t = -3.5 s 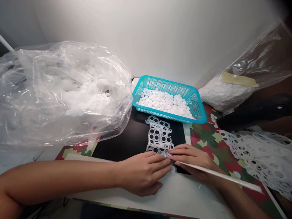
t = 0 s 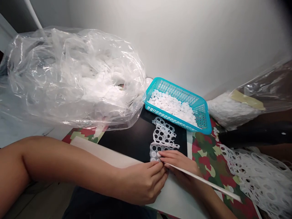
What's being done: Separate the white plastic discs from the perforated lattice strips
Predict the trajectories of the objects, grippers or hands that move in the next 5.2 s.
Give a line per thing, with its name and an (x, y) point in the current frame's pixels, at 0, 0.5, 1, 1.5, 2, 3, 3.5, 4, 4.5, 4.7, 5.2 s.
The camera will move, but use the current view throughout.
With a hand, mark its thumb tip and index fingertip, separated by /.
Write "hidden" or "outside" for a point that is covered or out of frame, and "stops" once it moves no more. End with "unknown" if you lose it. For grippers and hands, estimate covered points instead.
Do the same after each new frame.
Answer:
thin white wooden slat: (203, 181) (201, 185) (195, 193) (202, 179) (195, 190) (194, 175) (193, 175) (191, 186) (208, 185) (197, 178) (195, 175)
white perforated lattice strip with discs: (162, 156) (162, 156) (163, 155) (163, 154) (163, 152) (161, 151) (162, 150) (162, 154) (161, 151) (162, 149) (162, 149)
left hand: (160, 192)/(170, 176) (161, 192)/(169, 176) (161, 194)/(170, 176) (161, 194)/(169, 179) (157, 185)/(163, 168) (157, 185)/(163, 170) (157, 184)/(163, 171) (158, 181)/(163, 170) (155, 184)/(164, 172) (154, 184)/(163, 172) (147, 192)/(158, 179)
right hand: (169, 165)/(161, 163) (168, 166)/(160, 161) (168, 162)/(159, 155) (168, 160)/(160, 156) (168, 161)/(158, 154) (165, 157)/(155, 153) (163, 159)/(155, 156) (166, 154)/(157, 147) (169, 163)/(160, 160) (163, 164)/(155, 162) (162, 167)/(153, 162)

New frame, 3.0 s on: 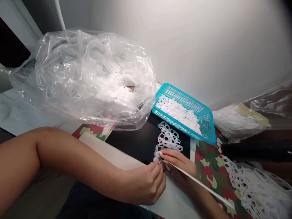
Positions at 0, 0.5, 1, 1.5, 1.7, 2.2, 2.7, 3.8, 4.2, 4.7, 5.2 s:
thin white wooden slat: (199, 183) (197, 183) (195, 194) (213, 194) (201, 186) (199, 184) (199, 186) (195, 171) (195, 174) (197, 178) (193, 205)
left hand: (160, 189)/(166, 174) (160, 187)/(166, 176) (161, 185)/(166, 174) (157, 187)/(167, 177) (157, 187)/(166, 177) (150, 195)/(161, 183) (152, 194)/(161, 181) (149, 197)/(152, 187) (153, 191)/(154, 175) (153, 188)/(157, 168) (151, 179)/(155, 170)
right hand: (169, 161)/(160, 157) (167, 163)/(159, 159) (171, 159)/(163, 151) (174, 169)/(165, 164) (167, 168)/(159, 165) (166, 171)/(157, 165) (166, 172)/(158, 167) (166, 167)/(161, 167) (166, 169)/(161, 169) (167, 170)/(160, 169) (164, 173)/(156, 168)

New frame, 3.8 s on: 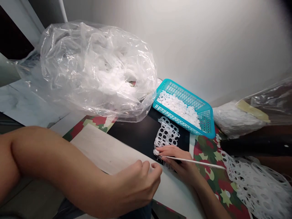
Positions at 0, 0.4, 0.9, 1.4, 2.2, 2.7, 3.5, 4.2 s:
thin white wooden slat: (192, 161) (192, 164) (193, 167) (189, 192) (192, 181) (192, 172) (203, 175) (198, 177)
white perforated lattice strip with discs: (166, 145) (166, 145) (166, 146) (166, 146) (166, 146) (166, 147) (167, 151) (165, 147)
left hand: (147, 185)/(150, 176) (152, 179)/(152, 165) (152, 177)/(156, 158) (150, 168)/(154, 161) (145, 166)/(154, 157) (154, 172)/(156, 157) (148, 167)/(158, 154) (163, 187)/(165, 164)
right hand: (164, 158)/(160, 157) (165, 159)/(159, 160) (165, 161)/(159, 159) (162, 163)/(154, 158) (163, 158)/(155, 154) (165, 159)/(156, 154) (174, 149)/(167, 144) (170, 161)/(161, 158)

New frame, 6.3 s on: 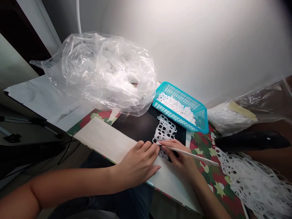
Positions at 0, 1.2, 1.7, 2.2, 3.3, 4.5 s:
thin white wooden slat: (192, 155) (193, 166) (194, 162) (185, 177) (199, 158) (197, 174)
left hand: (160, 165)/(159, 148) (154, 160)/(158, 149) (154, 160)/(158, 149) (154, 159)/(157, 151) (162, 193)/(168, 162) (159, 176)/(167, 163)
right hand: (166, 149)/(159, 143) (167, 152)/(159, 147) (167, 150)/(159, 147) (166, 149)/(158, 141) (172, 153)/(166, 151) (173, 156)/(165, 147)

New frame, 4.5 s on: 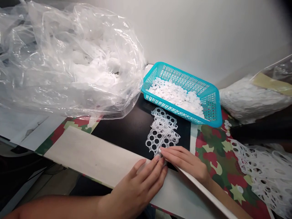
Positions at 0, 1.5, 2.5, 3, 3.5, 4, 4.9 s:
thin white wooden slat: (205, 192) (196, 191) (206, 177) (211, 180) (227, 175) (228, 186) (210, 194)
left hand: (156, 188)/(166, 171) (158, 192)/(166, 170) (158, 195)/(165, 168) (159, 196)/(164, 164) (164, 203)/(164, 164) (160, 199)/(168, 174) (161, 199)/(167, 172)
right hand: (172, 162)/(161, 153) (174, 164)/(162, 152) (173, 156)/(163, 152) (170, 159)/(161, 156) (190, 147)/(182, 141) (177, 165)/(168, 162) (177, 167)/(164, 161)

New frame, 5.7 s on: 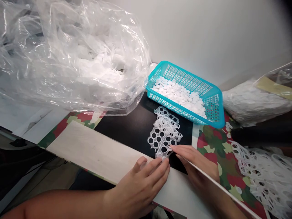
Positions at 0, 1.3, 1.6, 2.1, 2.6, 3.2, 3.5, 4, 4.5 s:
thin white wooden slat: (219, 186) (222, 184) (214, 204) (218, 195) (224, 199) (225, 199) (225, 196) (220, 179) (221, 202)
left hand: (161, 198)/(168, 169) (160, 193)/(167, 174) (161, 193)/(167, 174) (160, 192)/(164, 170) (157, 191)/(165, 172) (158, 192)/(165, 173) (158, 190)/(165, 173) (160, 194)/(165, 174) (160, 195)/(163, 172)
right hand: (182, 156)/(172, 149) (176, 170)/(167, 167) (176, 171)/(164, 165) (173, 165)/(163, 157) (177, 168)/(166, 163) (175, 172)/(166, 166) (175, 171)/(166, 166) (177, 169)/(168, 166) (177, 169)/(165, 163)

